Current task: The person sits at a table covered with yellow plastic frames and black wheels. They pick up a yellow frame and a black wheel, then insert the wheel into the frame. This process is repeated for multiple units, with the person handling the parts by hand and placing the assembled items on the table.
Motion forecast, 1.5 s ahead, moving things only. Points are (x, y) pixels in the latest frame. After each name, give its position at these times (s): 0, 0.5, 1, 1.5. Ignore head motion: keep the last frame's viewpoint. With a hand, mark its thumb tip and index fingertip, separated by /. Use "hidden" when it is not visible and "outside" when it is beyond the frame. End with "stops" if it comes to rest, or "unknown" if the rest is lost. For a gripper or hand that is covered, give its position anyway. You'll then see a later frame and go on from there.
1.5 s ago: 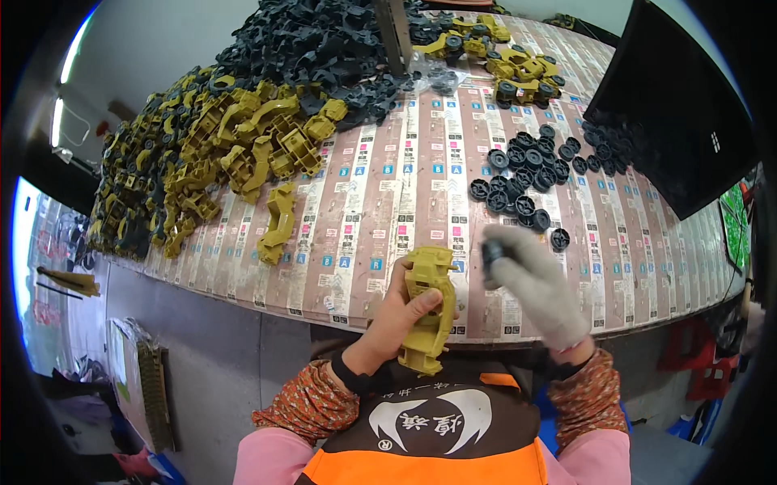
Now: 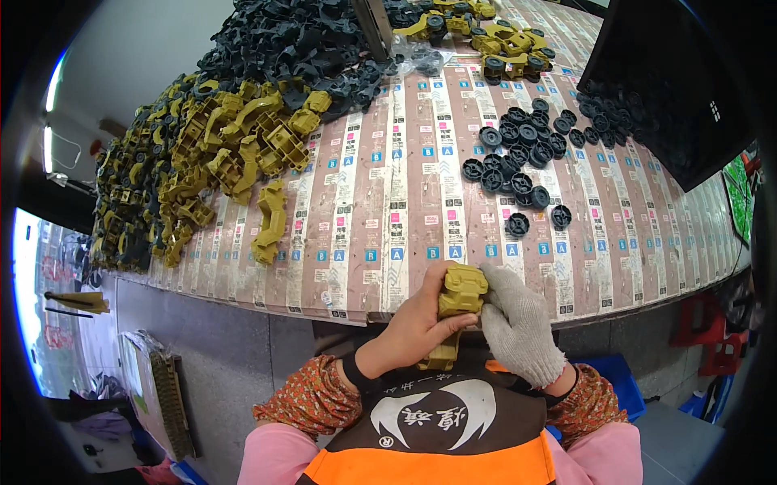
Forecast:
yellow plastic toy car frame: (453, 315) (457, 316) (419, 292) (420, 283)
black plastic wheel: (517, 224) (517, 224) (511, 245) (461, 305)
left hand: (470, 320)/(453, 265) (477, 310)/(462, 262) (415, 254)/(421, 244) (420, 252)/(407, 232)
right hand: (489, 302)/(483, 270) (509, 260)/(506, 246) (507, 250)/(516, 238) (461, 318)/(454, 286)

